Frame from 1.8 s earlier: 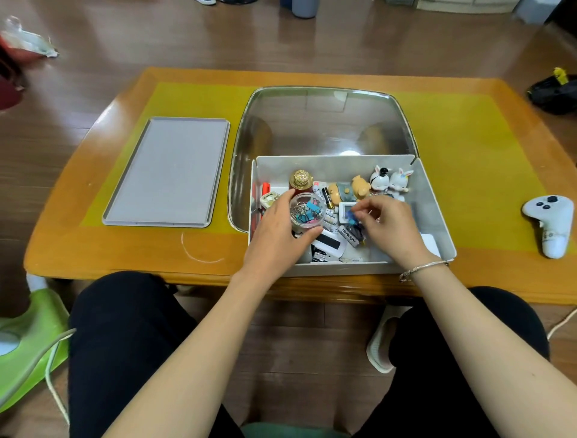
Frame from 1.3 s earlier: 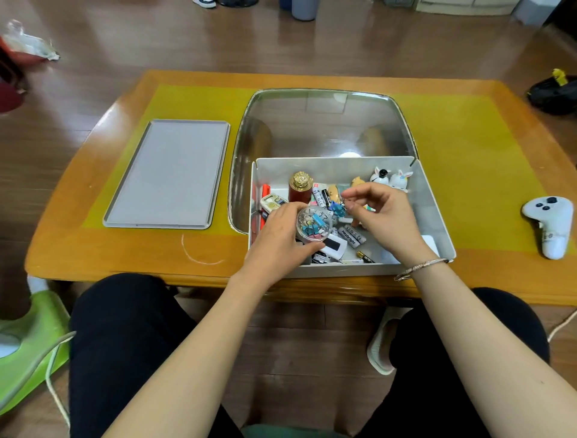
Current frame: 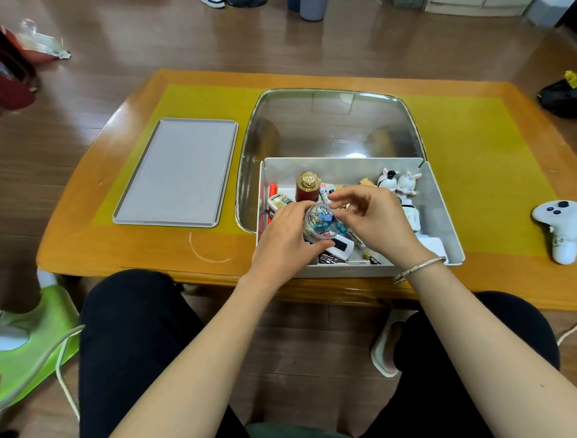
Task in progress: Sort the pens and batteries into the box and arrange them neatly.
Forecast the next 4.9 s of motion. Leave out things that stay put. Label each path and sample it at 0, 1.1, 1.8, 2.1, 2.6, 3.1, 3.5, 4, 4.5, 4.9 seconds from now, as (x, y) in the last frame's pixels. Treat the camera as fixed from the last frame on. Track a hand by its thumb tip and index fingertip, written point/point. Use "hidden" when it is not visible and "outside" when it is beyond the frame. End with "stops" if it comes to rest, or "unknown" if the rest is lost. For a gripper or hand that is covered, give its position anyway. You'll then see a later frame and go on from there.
clear round tub of clips: (320, 223) (324, 223) (322, 220) (323, 217) (315, 209) (314, 211) (314, 204) (319, 209) (321, 210) (324, 210)
clear round lid: hidden hidden hidden (397, 248) (397, 248) (389, 243) (372, 215) (360, 202) (345, 203) (340, 207)
white remote control: (408, 217) (408, 217) (408, 217) (408, 217) (382, 215) (380, 217) (405, 214) stops
left hand: (334, 240)/(316, 203) (338, 239)/(319, 202) (335, 236)/(320, 185) (331, 233)/(326, 194) (325, 226)/(322, 188) (330, 227)/(307, 186) (332, 215)/(316, 186) (311, 198)/(319, 191) (315, 203)/(322, 193) (315, 192)/(324, 194)
right hand: (335, 212)/(328, 197) (338, 201)/(339, 195) (361, 203)/(340, 201) (417, 203)/(399, 198) (383, 229)/(391, 213) (380, 256)/(378, 232) (356, 226)/(364, 200) (341, 206)/(348, 190) (335, 213)/(344, 185) (329, 226)/(338, 187)

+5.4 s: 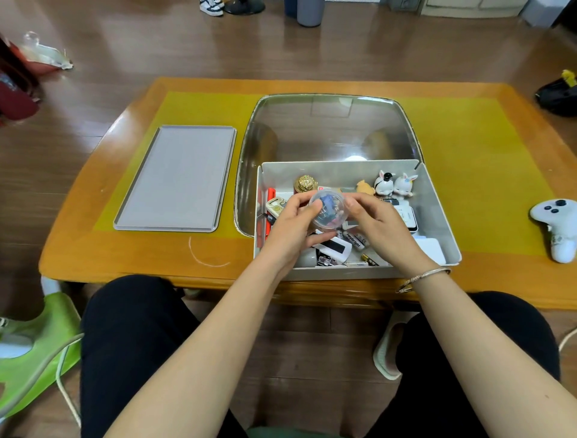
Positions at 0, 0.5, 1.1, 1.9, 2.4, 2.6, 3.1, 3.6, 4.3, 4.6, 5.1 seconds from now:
clear round tub of clips: (328, 210) (336, 212) (327, 209) (330, 202) (329, 202) (321, 207) (344, 184) (330, 173) (331, 177) (335, 176) (343, 162)
clear round lid: (329, 207) (338, 209) (327, 207) (342, 204) (337, 206) (331, 209) (344, 188) (329, 175) (331, 177) (335, 176) (343, 163)
beige remote control: (276, 207) (276, 207) (276, 207) (276, 207) (276, 207) (276, 207) (294, 231) (313, 257) (300, 260) stops
red pen and beige pen bunch: (270, 195) (270, 195) (270, 195) (270, 195) (270, 195) (270, 195) (270, 195) (270, 195) (271, 202) (281, 201) (319, 219)
left hand: (320, 201)/(323, 194) (333, 209)/(333, 206) (326, 200)/(312, 205) (329, 202)/(324, 179) (351, 223)/(327, 183) (330, 208)/(313, 192) (316, 213)/(300, 182) (334, 232)/(304, 226) (318, 215)/(288, 216) (298, 219)/(281, 210) (316, 220)/(314, 215)
right hand: (342, 201)/(333, 198) (349, 202)/(338, 208) (321, 231)/(324, 184) (338, 203)/(332, 193) (338, 188)/(326, 213) (334, 196)/(325, 208) (346, 198)/(353, 180) (333, 179)/(338, 166) (334, 179)/(339, 167) (339, 179)/(343, 166) (348, 160)/(348, 157)

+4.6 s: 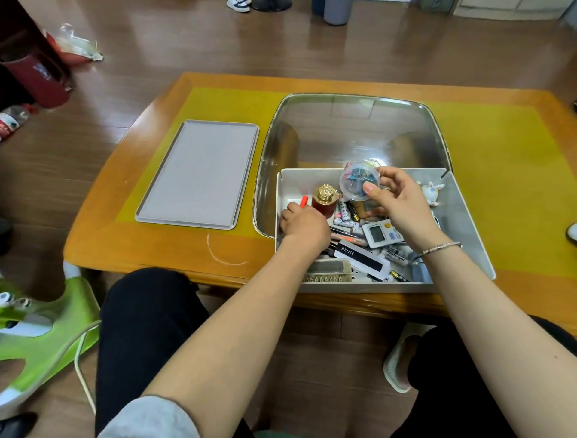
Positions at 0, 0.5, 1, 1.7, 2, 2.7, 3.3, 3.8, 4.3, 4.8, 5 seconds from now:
clear round tub of clips: (360, 181) (370, 167) (304, 185) (299, 198) stops
clear round lid: (360, 181) (370, 168) (304, 183) (299, 195) stops
white remote control: (389, 232) (389, 232) (389, 232) (389, 232) (389, 232) (389, 232) (389, 232) (394, 233) (401, 224) stops
red pen and beige pen bunch: (303, 203) (342, 225) (334, 232) (344, 233) stops
left hand: (318, 222)/(301, 212) (337, 225)/(335, 220) (353, 238)/(314, 222) (346, 235)/(310, 211) (342, 233)/(314, 215) (329, 202)/(327, 175) (331, 204)/(327, 179) (320, 211)/(316, 177) (288, 219)/(277, 182) (286, 204)/(275, 169) (282, 203)/(272, 170)
right hand: (365, 185)/(370, 171) (377, 165)/(376, 162) (304, 180)/(310, 168) (317, 194)/(321, 179) (325, 207)/(318, 180) (337, 211)/(350, 197) (376, 219)/(370, 213) (396, 241)/(381, 215) (401, 232)/(404, 206) (398, 238)/(401, 209) (398, 240)/(400, 211)

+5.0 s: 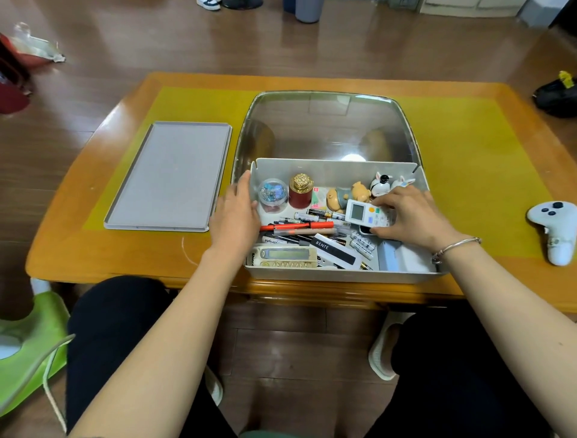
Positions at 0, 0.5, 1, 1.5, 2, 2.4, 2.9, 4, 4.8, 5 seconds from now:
white remote control: (371, 215) (367, 211) (383, 194) (378, 226) (377, 231) (378, 230) (390, 232) stops
beige remote control: (285, 256) (291, 257) (301, 210) (338, 170) (389, 208) (378, 207) (364, 209) stops
black and white BENTE case: (336, 251) (336, 251) (336, 251) (336, 251) (336, 251) (336, 251) (327, 248) (416, 181) (395, 191) (389, 191)
white plug adapter: hidden hidden (291, 253) (291, 253) (291, 253) (291, 253) (288, 257) (412, 213) (389, 214) (389, 214)
left hand: (255, 202)/(244, 169) (299, 261)/(293, 248) (301, 205)/(293, 193) (317, 167)/(308, 159) (356, 189)/(345, 169) (345, 223)/(344, 228) (298, 240)/(305, 219) (391, 226)/(400, 191) (352, 231)/(359, 217) (300, 201)/(303, 178)
right hand: (372, 232)/(372, 203) (363, 230)/(368, 204) (382, 211)/(376, 184) (388, 229)/(375, 208) (402, 206)/(398, 184) (377, 222)/(377, 198) (325, 260)/(330, 236) (417, 178)/(412, 171) (406, 194)/(395, 180) (389, 195)/(383, 181)

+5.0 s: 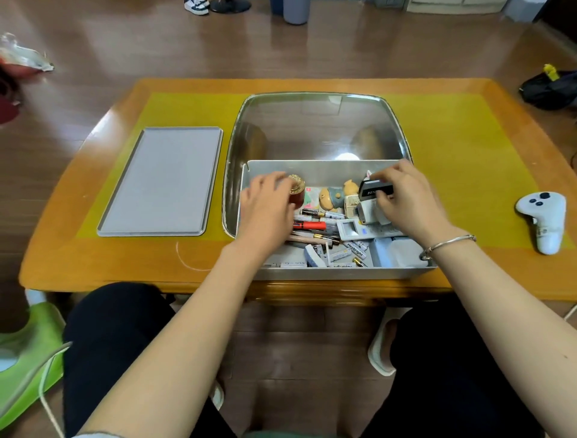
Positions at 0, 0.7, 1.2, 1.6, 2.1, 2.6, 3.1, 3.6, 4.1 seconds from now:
black and white BENTE case: (376, 188) (364, 185) stops
blue and white eraser: (315, 256) (317, 231) (390, 214) (395, 221) stops
red pen and beige pen bunch: (307, 228) (307, 228) (307, 228) (279, 229) (289, 232) (312, 169) (323, 181) (336, 176) (336, 176)
bunch of black capped pens: (273, 241) (273, 241) (273, 241) (273, 241) (273, 241) (273, 241) (273, 241) (280, 249) (315, 194)
left hand: (292, 201)/(294, 178) (248, 212)/(237, 178) (252, 213)/(243, 174) (255, 216)/(248, 179) (257, 217)/(250, 179) (256, 218)/(244, 180) (255, 215)/(244, 179) stops
right hand: (379, 191)/(372, 178) (316, 238)/(327, 228) (371, 219)/(385, 193) (303, 245)/(301, 223) (307, 251)/(314, 241) (320, 183)/(327, 186) (335, 181)/(337, 171) (306, 253)/(309, 243) (331, 211)/(334, 212)

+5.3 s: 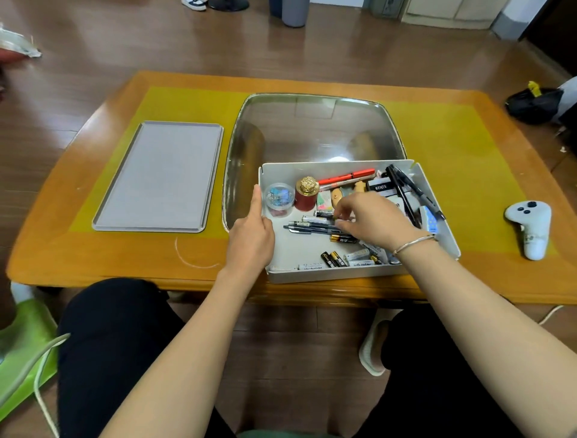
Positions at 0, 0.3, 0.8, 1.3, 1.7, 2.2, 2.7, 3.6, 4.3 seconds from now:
bunch of clear and black click pens: (314, 228) (310, 232) (304, 238) (341, 159) (342, 184) (348, 183) stops
white battery: (277, 266) (277, 266) (277, 266) (277, 266) (277, 266) (285, 263) (326, 231) hidden hidden
white battery: (311, 266) (311, 266) (311, 266) (311, 266) (311, 266) (311, 266) (311, 266) hidden (317, 245)
right hand: (337, 219)/(336, 215) (328, 236)/(327, 226) (316, 240)/(319, 235) (356, 164)/(356, 156) (356, 180)/(357, 167) (287, 272)/(282, 262) (344, 226)/(339, 219) (320, 262)/(315, 262) (328, 242)/(329, 240)

